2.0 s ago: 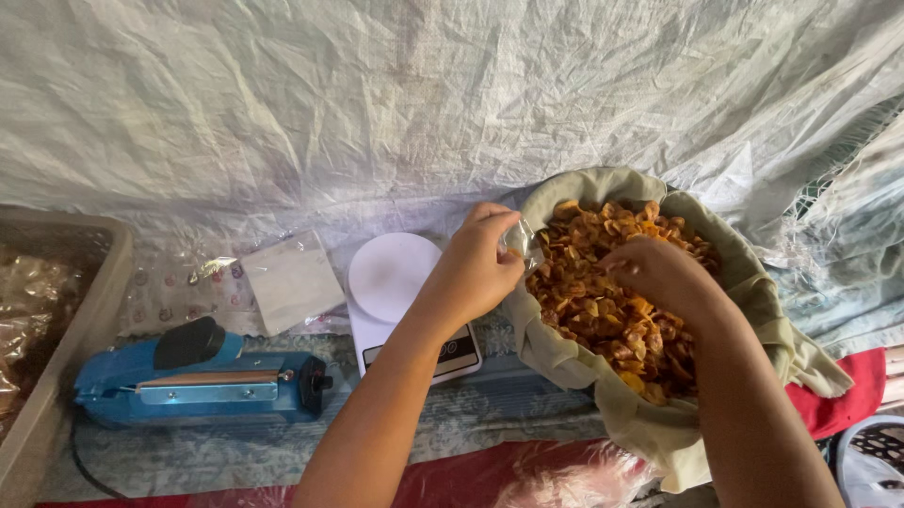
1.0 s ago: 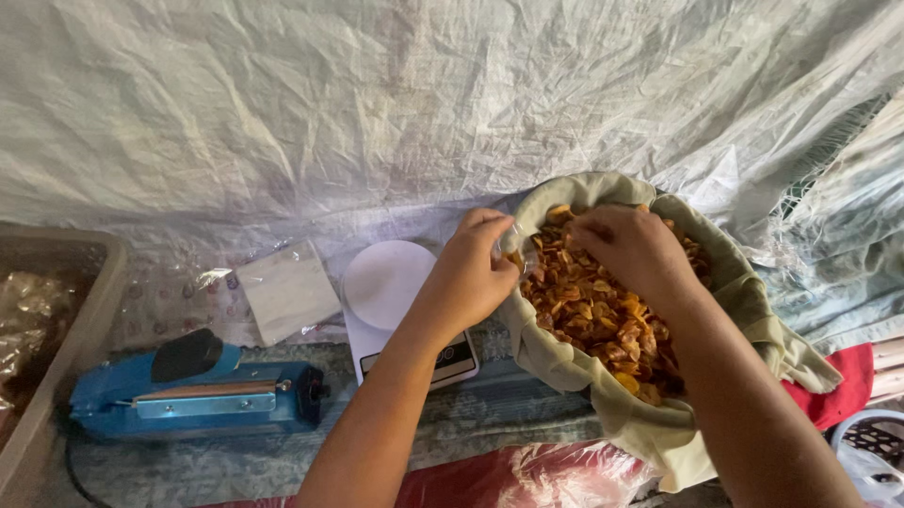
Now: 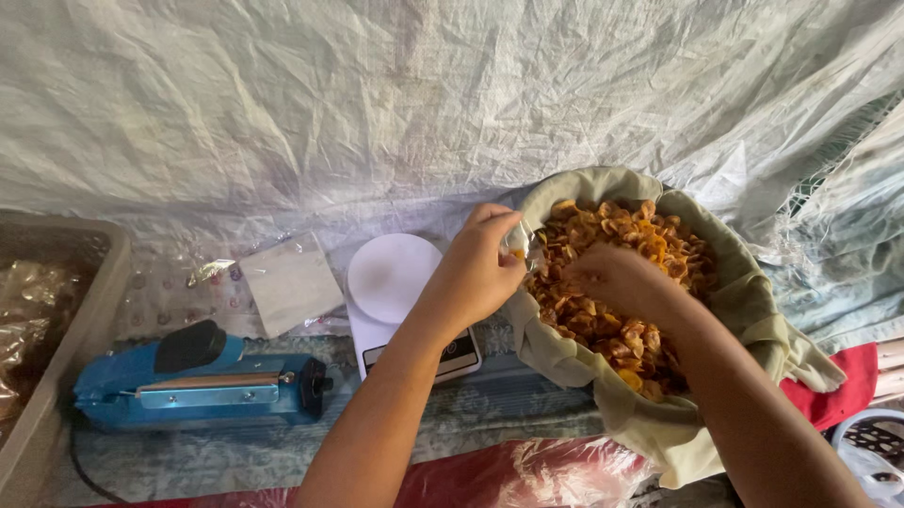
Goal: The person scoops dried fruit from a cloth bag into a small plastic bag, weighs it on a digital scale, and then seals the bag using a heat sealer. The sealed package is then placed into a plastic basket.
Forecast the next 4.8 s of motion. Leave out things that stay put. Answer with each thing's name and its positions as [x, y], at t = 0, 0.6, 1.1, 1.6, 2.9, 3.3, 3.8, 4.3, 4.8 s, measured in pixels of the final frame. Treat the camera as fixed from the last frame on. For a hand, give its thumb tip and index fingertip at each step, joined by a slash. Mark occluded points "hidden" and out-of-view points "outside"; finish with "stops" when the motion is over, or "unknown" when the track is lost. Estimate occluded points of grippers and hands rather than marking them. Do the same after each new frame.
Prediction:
right hand: [573, 287]/[564, 274] [589, 277]/[573, 263] [583, 239]/[574, 229] [565, 234]/[563, 225] [576, 223]/[573, 213] [550, 230]/[542, 217] [568, 212]/[567, 195] [612, 199]/[607, 207] [609, 237]/[602, 232]

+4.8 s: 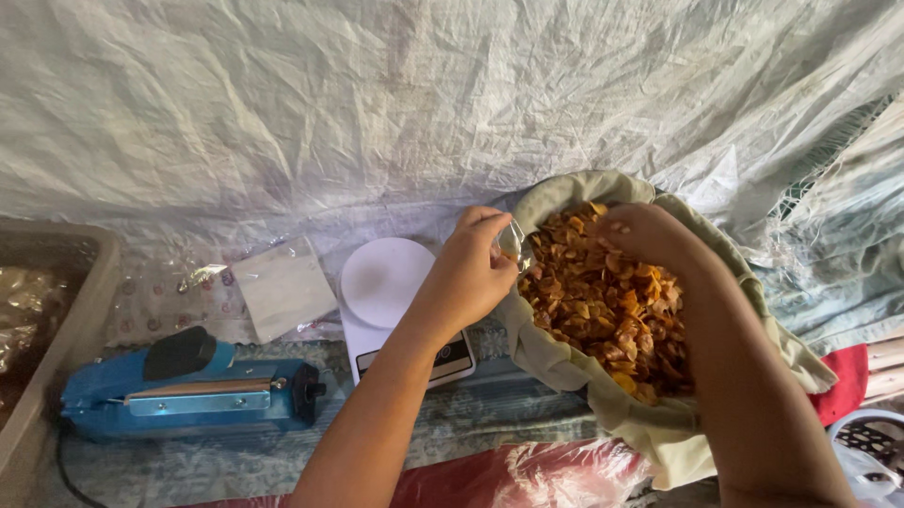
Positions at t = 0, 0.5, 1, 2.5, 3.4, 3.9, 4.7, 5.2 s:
right hand: [602, 239]/[595, 234] [583, 227]/[584, 219] [575, 228]/[569, 219] [605, 233]/[601, 225] [593, 272]/[588, 266] [563, 293]/[548, 273] [545, 260]/[539, 257] [589, 231]/[584, 220]

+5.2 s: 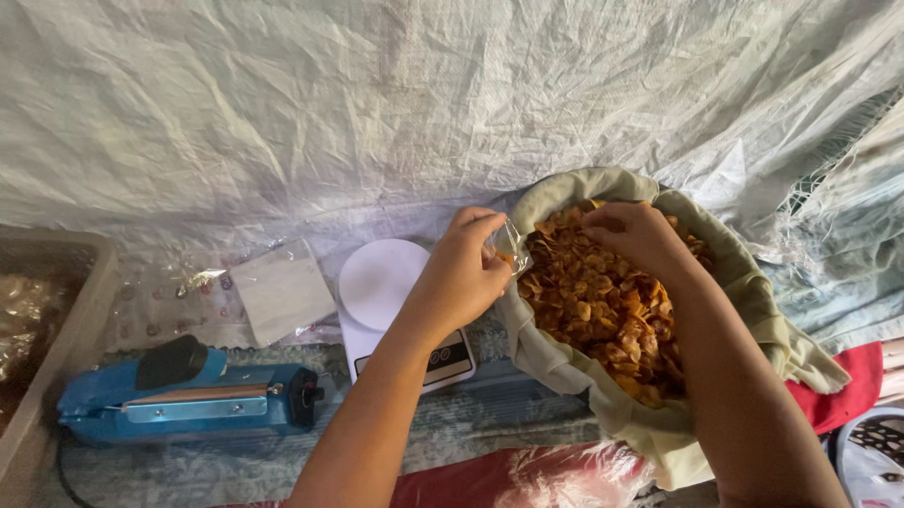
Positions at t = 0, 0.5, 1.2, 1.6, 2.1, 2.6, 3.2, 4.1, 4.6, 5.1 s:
small clear plastic bag: [510, 251] [512, 252] [508, 248] [508, 252] [510, 250] [518, 260] [492, 269] [494, 249] [526, 262] [503, 246]
left hand: [505, 266]/[501, 218] [507, 266]/[505, 221] [502, 262]/[503, 217] [502, 265]/[503, 220] [505, 264]/[502, 218] [510, 271]/[509, 226] [487, 260]/[492, 223] [493, 256]/[491, 213] [523, 279]/[523, 229] [501, 259]/[499, 214]
right hand: [590, 231]/[584, 220] [558, 231]/[557, 223] [534, 250]/[535, 229] [586, 239]/[583, 235] [583, 251]/[574, 233] [550, 240]/[541, 227] [549, 212]/[536, 205] [596, 261]/[609, 270] [568, 245]/[560, 228] [602, 276]/[591, 268]

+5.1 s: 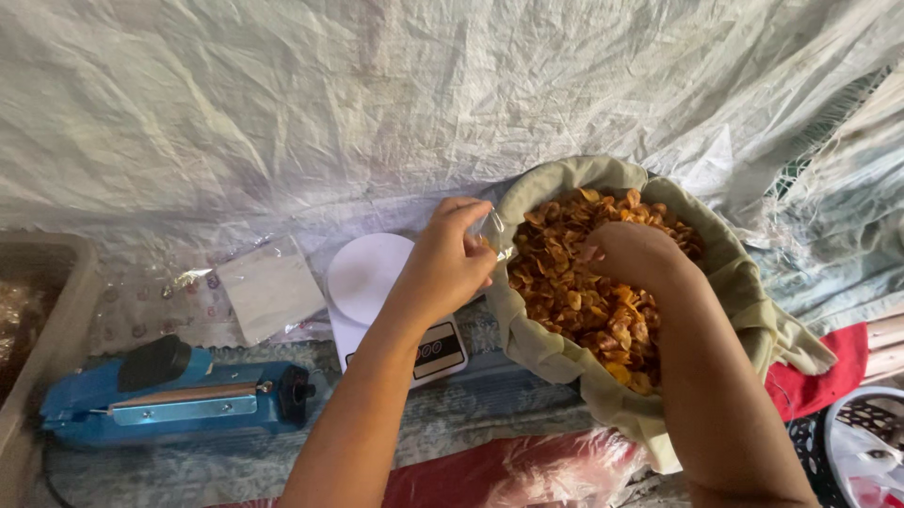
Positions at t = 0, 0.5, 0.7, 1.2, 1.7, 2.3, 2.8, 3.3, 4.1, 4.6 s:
small clear plastic bag: [490, 238] [493, 242] [490, 243] [509, 252] [514, 256] [508, 265] [456, 262] [458, 254] [478, 265] [480, 281]
dried fruit chip: hidden hidden hidden hidden hidden hidden hidden [605, 253] [542, 257] hidden
left hand: [488, 252]/[486, 206] [486, 254]/[487, 207] [485, 255]/[488, 207] [503, 266]/[506, 220] [507, 267]/[511, 225] [503, 264]/[504, 222] [445, 240]/[445, 207] [451, 239]/[451, 199] [472, 259]/[476, 216] [481, 265]/[488, 231]
right hand: [592, 267]/[580, 259] [595, 261]/[594, 262] [575, 264]/[572, 256] [575, 252]/[570, 245] [573, 244]/[583, 235] [517, 256]/[517, 242] [522, 243]/[517, 235] [587, 266]/[577, 262] [559, 261]/[541, 245] [506, 262]/[484, 245]

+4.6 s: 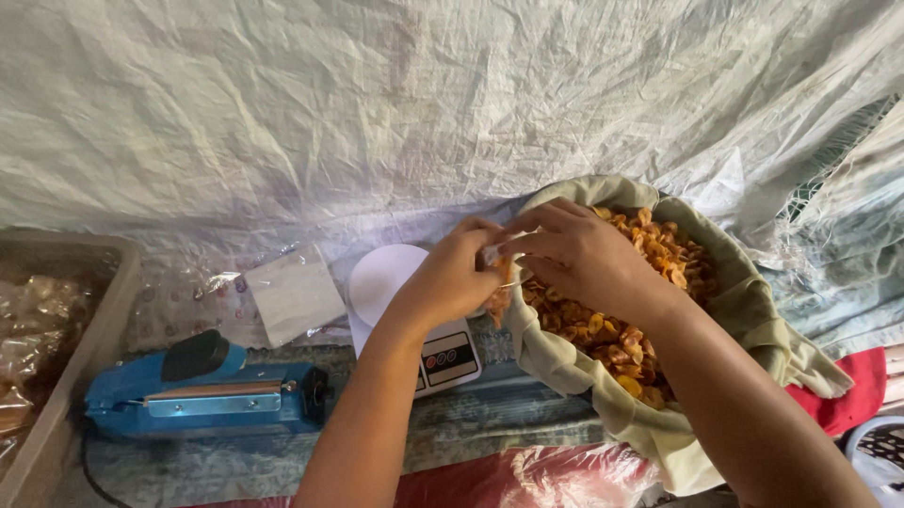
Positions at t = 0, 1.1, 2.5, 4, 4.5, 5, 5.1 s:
small clear plastic bag: [499, 285] [411, 267] [413, 288] [400, 298] stops
left hand: [500, 270]/[507, 238] [394, 269]/[412, 256] [404, 311]/[418, 294] [382, 293]/[392, 291] [378, 305]/[389, 305] stops
right hand: [525, 267]/[504, 251] [433, 289]/[418, 281] [512, 307]/[492, 296] [563, 271]/[561, 265] [446, 324]/[425, 310] [422, 308]/[407, 288] [424, 309]/[410, 290]

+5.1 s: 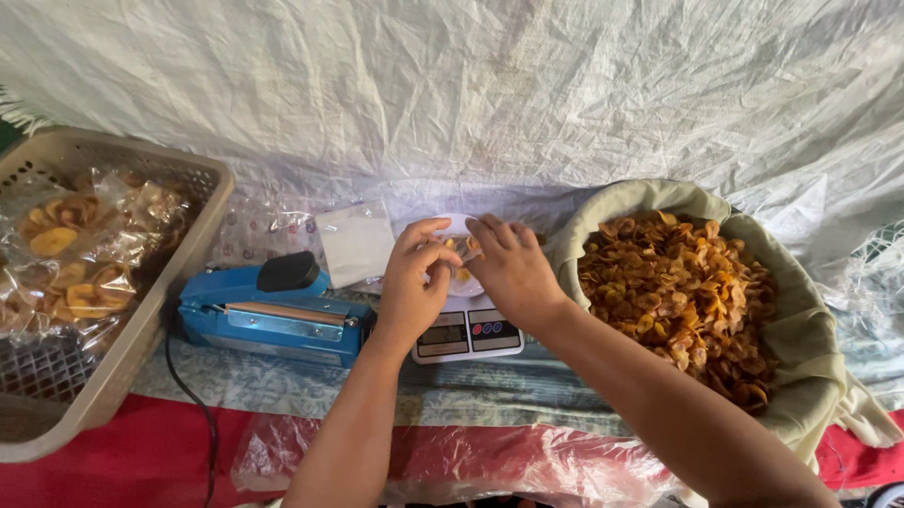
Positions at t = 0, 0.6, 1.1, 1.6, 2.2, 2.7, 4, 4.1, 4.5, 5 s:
small clear plastic bag: [460, 258] [458, 250] [466, 254] [472, 254] [482, 252] [494, 292] [478, 217] [471, 220] [477, 230] [493, 237]
left hand: [445, 261]/[455, 262] [444, 261]/[454, 262] [443, 265]/[455, 264] [459, 278]/[471, 275] [439, 255]/[448, 243] [466, 287]/[457, 278] [446, 197]/[451, 195] [447, 199]/[450, 195] [451, 200]/[459, 203] [441, 196]/[453, 189]
right hand: [485, 275]/[474, 255] [473, 276]/[472, 267] [640, 236]/[654, 228] [562, 297]/[555, 291] [534, 253]/[533, 244] [521, 279]/[542, 276] [518, 201]/[508, 190] [493, 206]/[491, 191] [512, 206]/[495, 210] [526, 210]/[513, 214]

